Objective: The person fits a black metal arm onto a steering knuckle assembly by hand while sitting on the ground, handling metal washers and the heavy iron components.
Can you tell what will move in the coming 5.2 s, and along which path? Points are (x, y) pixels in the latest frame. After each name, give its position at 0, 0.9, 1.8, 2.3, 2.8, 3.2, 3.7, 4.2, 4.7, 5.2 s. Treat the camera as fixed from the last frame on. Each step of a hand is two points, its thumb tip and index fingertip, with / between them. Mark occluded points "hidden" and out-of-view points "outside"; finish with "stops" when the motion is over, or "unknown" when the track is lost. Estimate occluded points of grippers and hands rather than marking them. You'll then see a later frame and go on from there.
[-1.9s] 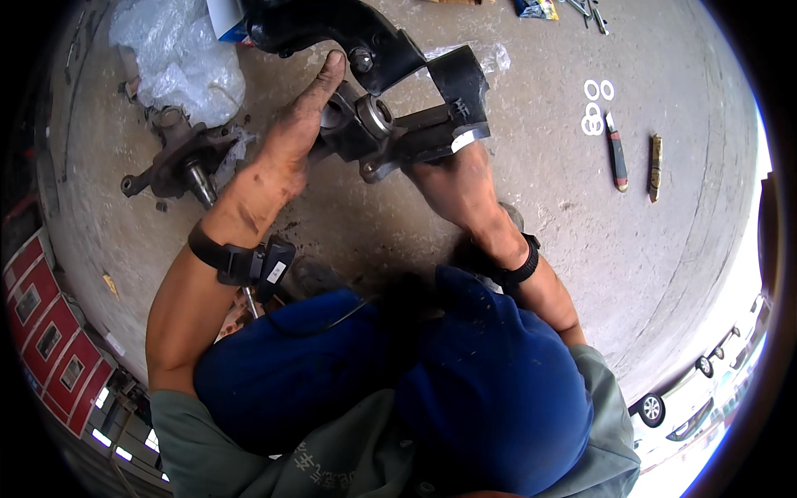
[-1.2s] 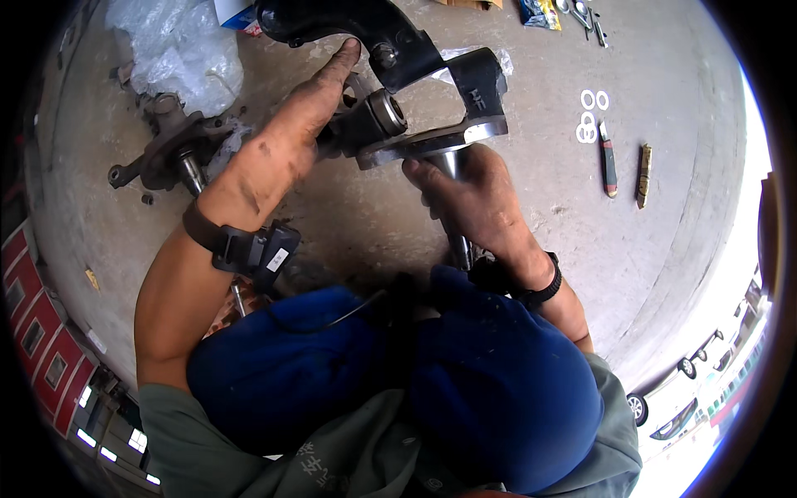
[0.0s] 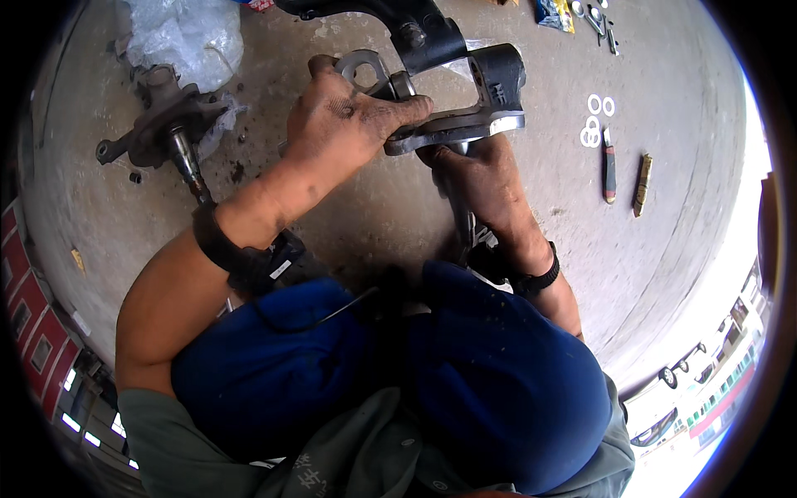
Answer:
steering knuckle with shiny spindle: (448, 129) (447, 120) (453, 112) (453, 112) (450, 111) (444, 108) (442, 110) stops
left hand: (417, 111)/(369, 79) (414, 93)/(395, 100) (431, 88)/(407, 104) (425, 93)/(397, 97) (420, 86)/(378, 92) (417, 77)/(379, 83) (424, 87)/(387, 77) (415, 72)/(373, 70) (419, 87)/(360, 61) (414, 80)/(355, 64)
right hand: (426, 149)/(426, 147) (440, 135)/(429, 152) (439, 123)/(430, 146) (428, 132)/(429, 154) (427, 132)/(433, 156) (421, 137)/(428, 156) (421, 138)/(420, 131) (419, 138)/(427, 146) (415, 129)/(417, 118) (417, 132)/(418, 133)

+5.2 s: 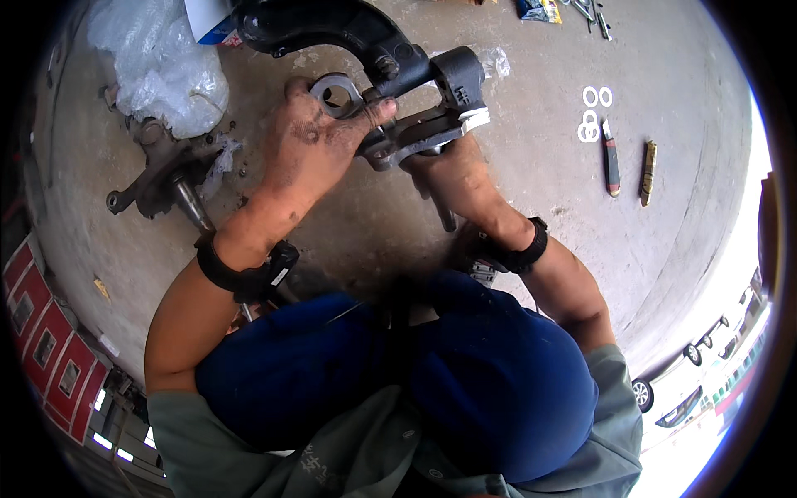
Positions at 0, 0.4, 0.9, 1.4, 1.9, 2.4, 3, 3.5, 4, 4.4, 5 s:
steering knuckle with shiny spindle: (420, 132) (412, 126) (409, 112) (409, 127) (418, 125) (407, 124) (411, 123) (414, 127) (411, 115) (411, 120) (407, 115)
left hand: (390, 113)/(333, 99) (381, 90)/(351, 109) (374, 89)/(357, 111) (381, 98)/(334, 94) (384, 89)/(338, 106) (373, 89)/(335, 105) (389, 103)/(349, 88) (390, 118)/(340, 93) (383, 86)/(353, 110) (391, 109)/(334, 91) (382, 83)/(352, 116)
right hand: (403, 158)/(406, 157) (393, 161)/(410, 173) (401, 158)/(408, 163) (396, 149)/(400, 141) (401, 161)/(412, 167) (394, 155)/(402, 156) (392, 147)/(392, 141) (387, 146)/(387, 131) (399, 155)/(409, 165) (384, 137)/(385, 125) (397, 153)/(403, 160)

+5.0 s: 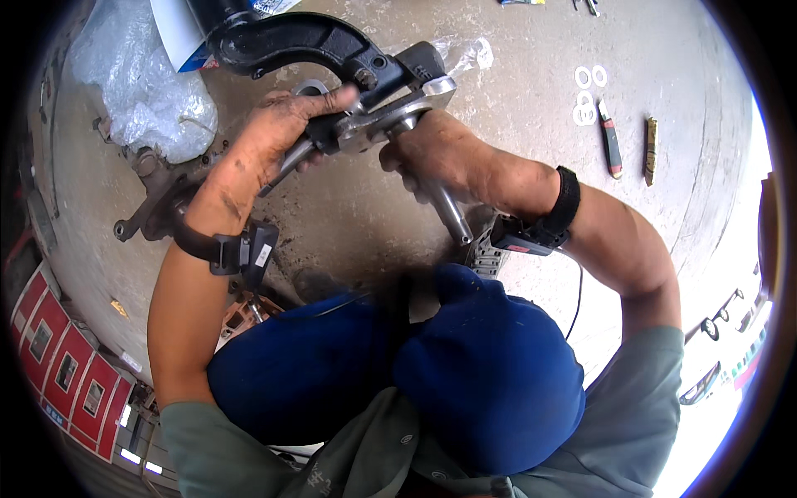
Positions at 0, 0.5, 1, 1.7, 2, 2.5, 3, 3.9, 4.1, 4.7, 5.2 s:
steering knuckle with shiny spindle: (392, 116) (393, 119) (387, 120) (393, 121) (391, 121) (384, 121) (384, 121) (393, 127) (395, 127) (398, 134) (399, 134)
left hand: (361, 88)/(337, 123) (368, 121)/(326, 102) (357, 97)/(321, 113) (380, 107)/(339, 97) (363, 95)/(325, 113) (303, 98)/(280, 126) (324, 105)/(301, 142) (369, 133)/(315, 128) (371, 132)/(314, 130) (374, 136)/(326, 126) (368, 134)/(335, 144)
right hand: (386, 155)/(393, 161) (364, 138)/(363, 123) (380, 155)/(389, 149) (374, 136)/(371, 121) (386, 152)/(394, 152) (377, 145)/(392, 157) (379, 150)/(390, 158) (397, 46)/(397, 71) (386, 42)/(390, 65) (396, 55)/(395, 72) (395, 62)/(392, 69)

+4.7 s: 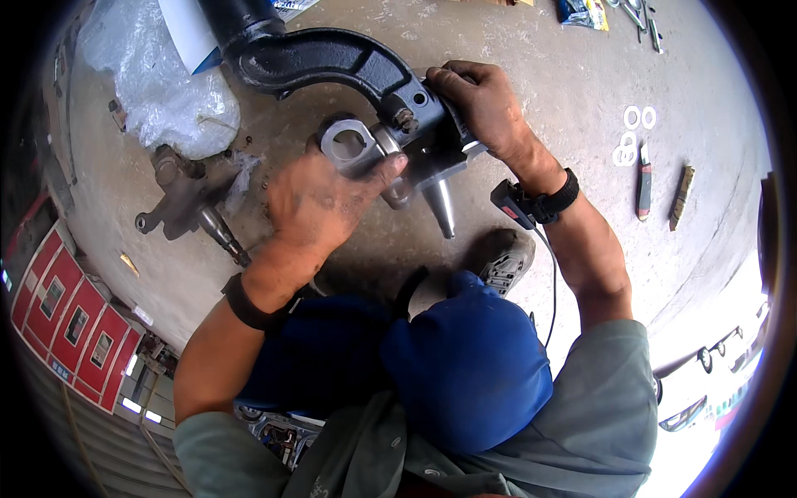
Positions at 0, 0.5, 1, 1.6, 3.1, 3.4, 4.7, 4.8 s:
steering knuckle with shiny spindle: (427, 162) (428, 161) (426, 149) (423, 151) (420, 142) (410, 141) (452, 118) (451, 119)
left hand: (402, 167)/(352, 142) (396, 164)/(361, 164) (398, 160)/(358, 161) (400, 159)/(357, 155) (397, 151)/(341, 175) (397, 149)/(345, 158) (378, 163)/(351, 148) (373, 162)/(344, 152)
right hand: (433, 72)/(431, 86) (431, 80)/(428, 82) (431, 72)/(425, 79) (433, 68)/(425, 74) (442, 48)/(422, 69) (432, 58)/(419, 72) (456, 52)/(445, 64) (458, 52)/(445, 64)

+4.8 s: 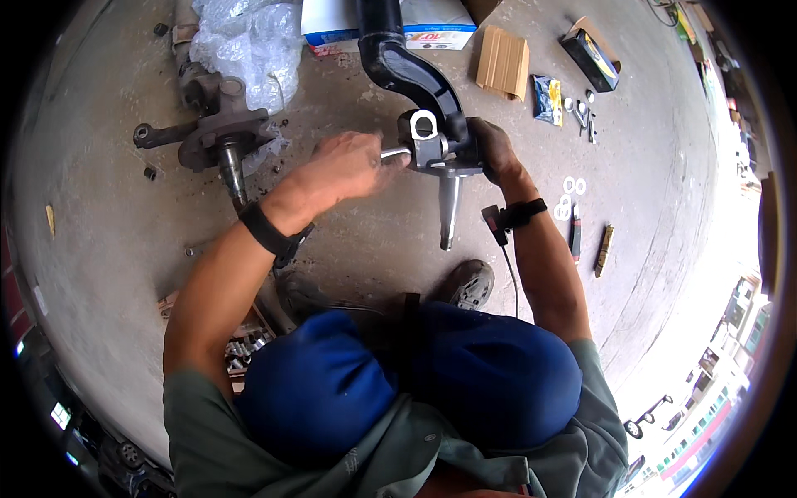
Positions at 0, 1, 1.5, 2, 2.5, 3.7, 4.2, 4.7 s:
steering knuckle with shiny spindle: (447, 164) (486, 143) (476, 148) (450, 164) (439, 166) (436, 168) stops
steel kingpin: (394, 153) hidden hidden hidden hidden (377, 154) (363, 158) hidden
left hand: (412, 161)/(378, 157) (424, 124)/(399, 120) (403, 141)/(402, 144) (401, 136)/(385, 134) (420, 182)/(387, 149) (399, 180)/(366, 142) (371, 180)/(350, 161) (369, 173)/(355, 167)
right hand: (468, 119)/(455, 126) (492, 108)/(476, 107) (483, 115)/(472, 116) (468, 121)/(458, 127) (458, 118)/(450, 131) (454, 116)/(444, 129) (462, 112)/(455, 138) (462, 112)/(453, 134)

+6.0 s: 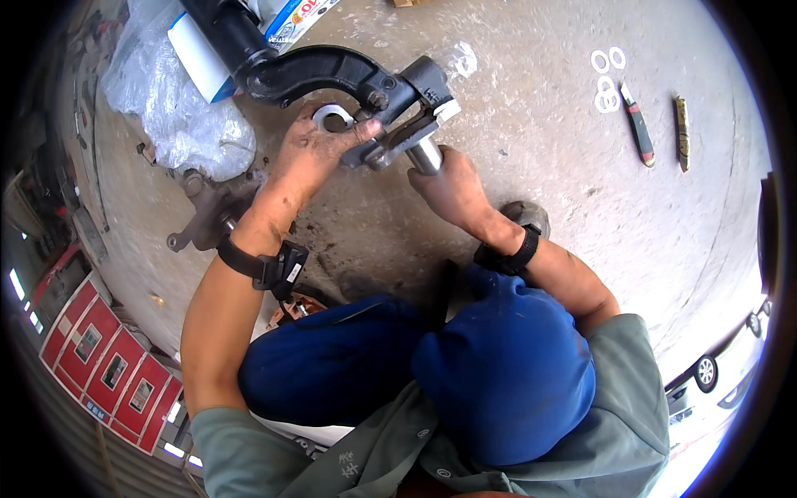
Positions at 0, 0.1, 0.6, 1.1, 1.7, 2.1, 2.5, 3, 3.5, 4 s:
steering knuckle with shiny spindle: (403, 134) (405, 135) (408, 147) (407, 157) (408, 149) (404, 133) (404, 128) (415, 135) (417, 143) (410, 140)
left hand: (383, 125)/(353, 113) (392, 129)/(358, 121) (389, 144)/(349, 121) (377, 155)/(365, 133) (379, 137)/(350, 135) (387, 129)/(356, 118) (376, 124)/(352, 117) (383, 128)/(356, 111) (385, 129)/(359, 111) (377, 126)/(360, 118)
right hand: (417, 172)/(430, 165) (417, 171)/(428, 163) (408, 175)/(416, 156) (418, 186)/(425, 170) (420, 182)/(427, 169) (410, 169)/(419, 156) (419, 169)/(433, 160) (416, 168)/(426, 157) (413, 175)/(425, 162) (416, 175)/(428, 171)

